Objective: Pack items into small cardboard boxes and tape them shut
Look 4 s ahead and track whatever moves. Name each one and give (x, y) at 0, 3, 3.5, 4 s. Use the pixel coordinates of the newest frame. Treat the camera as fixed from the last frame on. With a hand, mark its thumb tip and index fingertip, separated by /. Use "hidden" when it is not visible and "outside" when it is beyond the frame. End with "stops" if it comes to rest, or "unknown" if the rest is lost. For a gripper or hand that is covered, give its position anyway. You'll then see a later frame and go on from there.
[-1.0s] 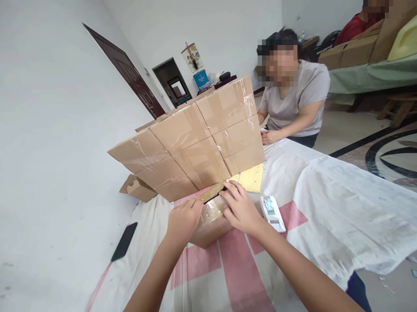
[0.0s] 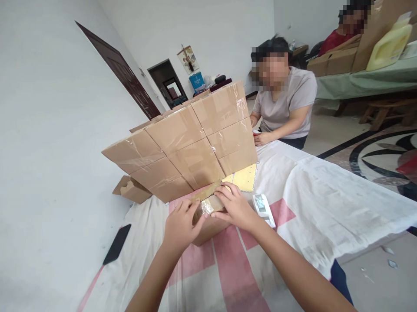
small taped cardboard box: (210, 217) (279, 157) (265, 148) (248, 156)
right hand: (212, 214)/(212, 195) (285, 161)/(308, 152) (264, 153)/(281, 144) (222, 172)/(226, 172)

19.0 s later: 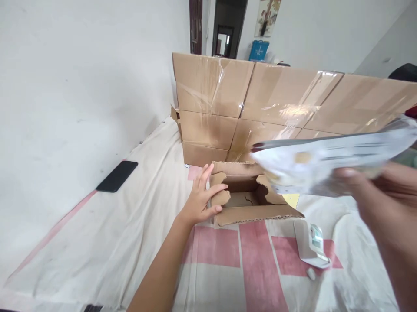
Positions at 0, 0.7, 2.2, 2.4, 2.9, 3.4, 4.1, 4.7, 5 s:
white plastic pouch: hidden (235, 199) (248, 207) (248, 201) hidden hidden hidden hidden hidden
left hand: (222, 208)/(227, 187) (210, 194)/(215, 178) (228, 230)/(236, 201) (225, 225)/(234, 195) (220, 194)/(221, 182) (226, 198)/(232, 192) (259, 220)/(264, 203) (278, 221)/(280, 201) (274, 218)/(278, 200)

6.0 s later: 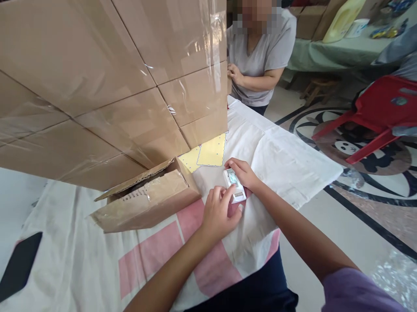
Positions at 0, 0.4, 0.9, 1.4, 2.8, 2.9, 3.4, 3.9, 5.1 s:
left hand: (238, 206)/(239, 187) (235, 201)/(236, 192) (233, 194)/(236, 191) (235, 190)/(240, 191) (239, 193)/(241, 191) (240, 193)/(241, 191) (237, 191)/(242, 192) (232, 185)/(241, 190) (240, 192)/(241, 195)

